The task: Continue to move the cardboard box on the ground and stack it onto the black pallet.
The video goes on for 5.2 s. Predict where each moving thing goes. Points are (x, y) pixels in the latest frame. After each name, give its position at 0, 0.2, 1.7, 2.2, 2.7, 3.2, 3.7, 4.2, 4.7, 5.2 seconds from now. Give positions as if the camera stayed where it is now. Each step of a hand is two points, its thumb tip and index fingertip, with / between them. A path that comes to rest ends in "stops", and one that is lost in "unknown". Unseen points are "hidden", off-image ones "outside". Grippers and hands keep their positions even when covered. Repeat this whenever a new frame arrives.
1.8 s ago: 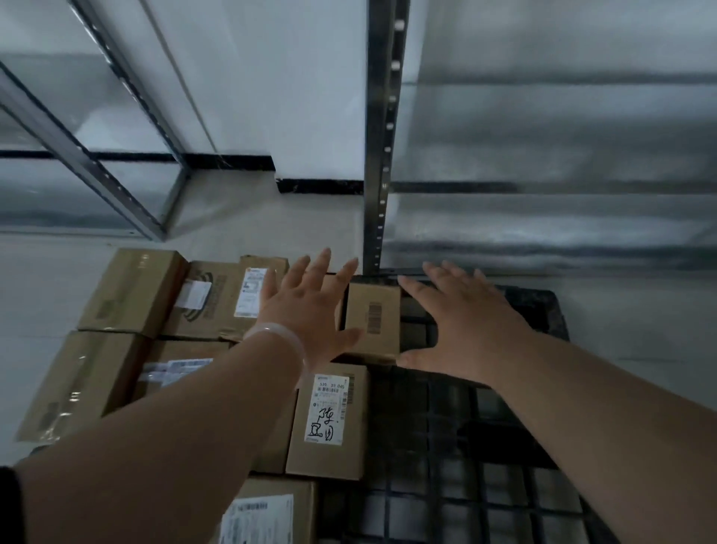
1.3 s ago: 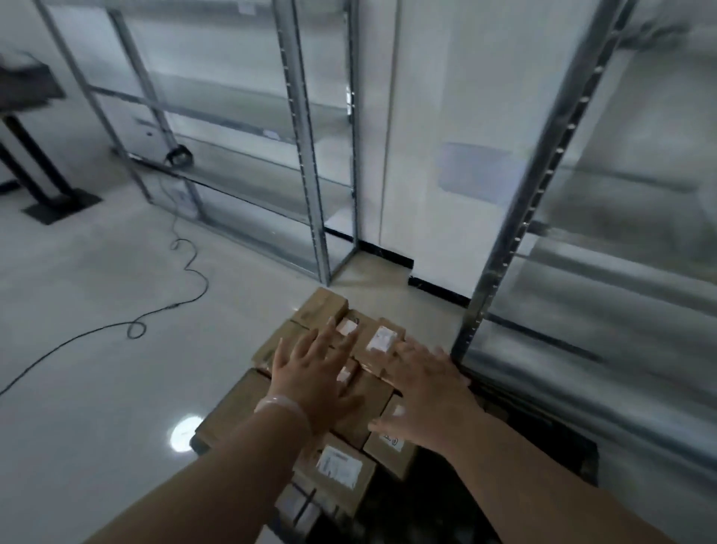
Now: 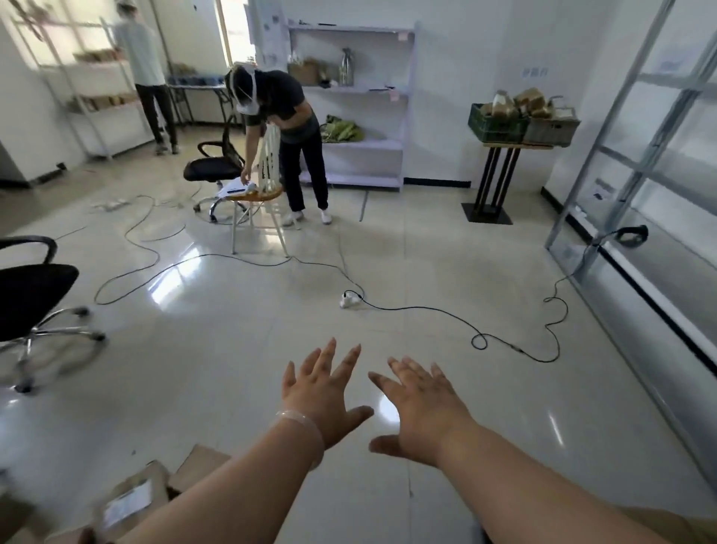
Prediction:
plain brown cardboard box: (199, 468) (199, 468) (199, 468) (199, 468) (199, 468) (199, 468) (199, 468) (205, 471) (181, 454) (152, 357)
left hand: (371, 400)/(355, 337) (367, 355)/(348, 303) (151, 269)/(113, 255) (101, 324)/(45, 327) (104, 355)/(48, 380) (162, 365)/(133, 395) (201, 452)/(180, 482) (219, 464)/(201, 496) (202, 439)/(181, 480) (176, 350)/(159, 372)
right hand: (367, 435)/(369, 362) (379, 371)/(373, 312) (169, 267)/(137, 247) (125, 306)/(71, 306) (123, 332)/(65, 350) (169, 350)/(130, 373) (194, 448)/(163, 467) (210, 462)/(172, 483) (185, 443)/(136, 467) (155, 352)/(84, 380)

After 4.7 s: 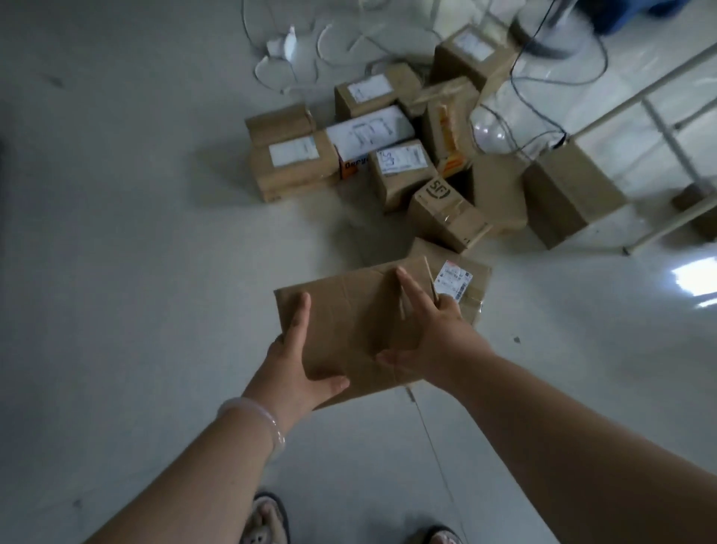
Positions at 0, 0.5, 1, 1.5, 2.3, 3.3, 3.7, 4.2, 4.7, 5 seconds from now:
plain brown cardboard box: (356, 331) hidden hidden hidden hidden outside outside outside outside outside

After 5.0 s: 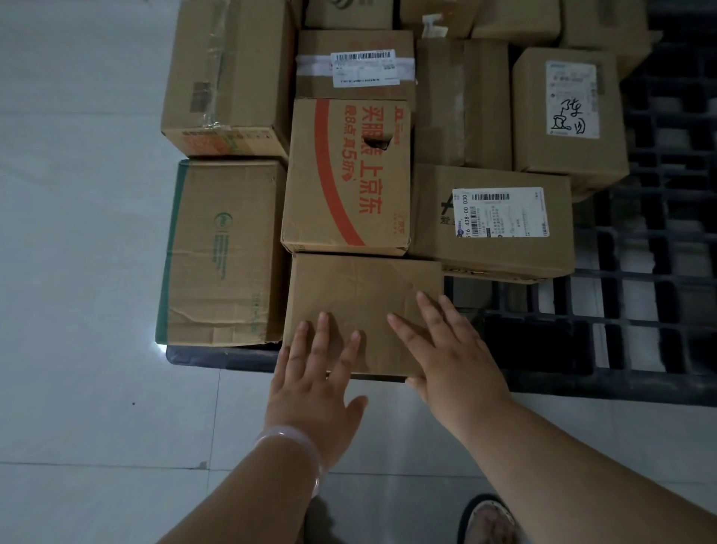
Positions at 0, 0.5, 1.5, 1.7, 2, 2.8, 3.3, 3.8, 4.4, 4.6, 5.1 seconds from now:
left hand: (369, 388)/(355, 327) (379, 364)/(366, 292) unknown
right hand: (405, 370)/(393, 304) (405, 367)/(419, 273) unknown

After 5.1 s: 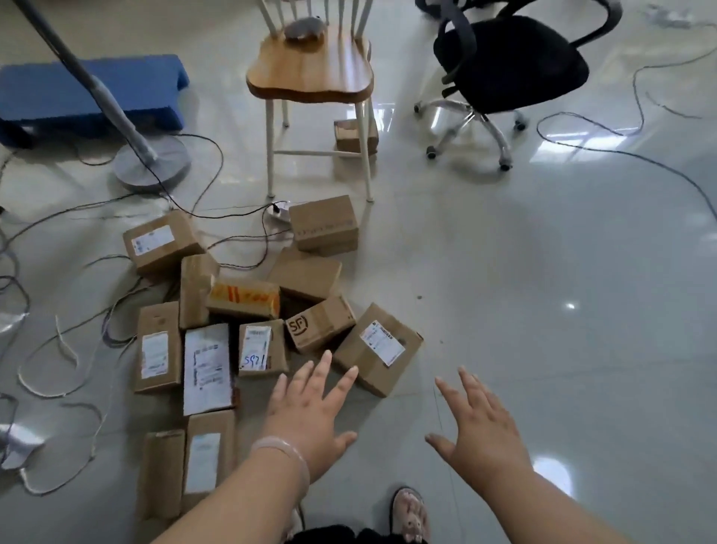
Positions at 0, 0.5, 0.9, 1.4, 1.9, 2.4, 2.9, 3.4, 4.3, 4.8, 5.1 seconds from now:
square taped cardboard box with white and red label: (379, 349) (379, 349) (379, 349) (382, 357) (393, 337) (256, 238) hidden hidden hidden hidden hidden
left hand: (355, 423)/(353, 360) (358, 384)/(361, 350) (365, 376)/(364, 349) (371, 377)/(364, 342) (377, 363)/(368, 318) (252, 322)/(138, 198) unknown
right hand: (424, 423)/(439, 365) (389, 393)/(402, 361) (385, 380)/(394, 353) (381, 386)/(399, 351) (394, 374)/(419, 327) (320, 335)/(329, 180) unknown

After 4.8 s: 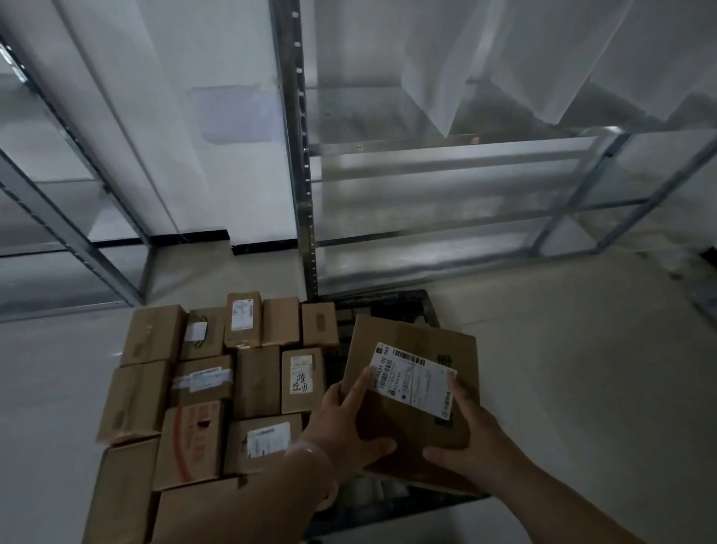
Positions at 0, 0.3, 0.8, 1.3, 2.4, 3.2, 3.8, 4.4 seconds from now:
square taped cardboard box with white and red label: (411, 399) (413, 373) (442, 305) (425, 320) (363, 324) (357, 318) (354, 317) (352, 309)
left hand: (393, 445)/(370, 366) (402, 406)/(378, 340) (461, 329)/(419, 289) (429, 338)/(401, 298) (363, 337)/(352, 324) (356, 343)/(349, 327) (355, 342)/(345, 326) (358, 340)/(343, 324)
right hand: (419, 453)/(451, 371) (426, 411)/(447, 341) (481, 324)/(470, 269) (447, 334)/(445, 290) (377, 333)/(384, 305) (376, 337)/(373, 315) stops

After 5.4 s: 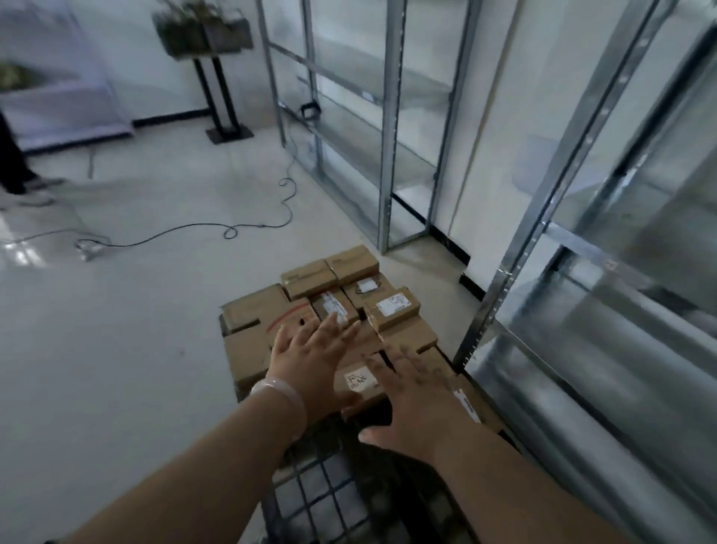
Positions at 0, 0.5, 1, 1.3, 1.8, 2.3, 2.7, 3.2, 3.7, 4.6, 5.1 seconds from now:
left hand: (363, 386)/(359, 313) outside unknown
right hand: (356, 425)/(364, 342) outside unknown

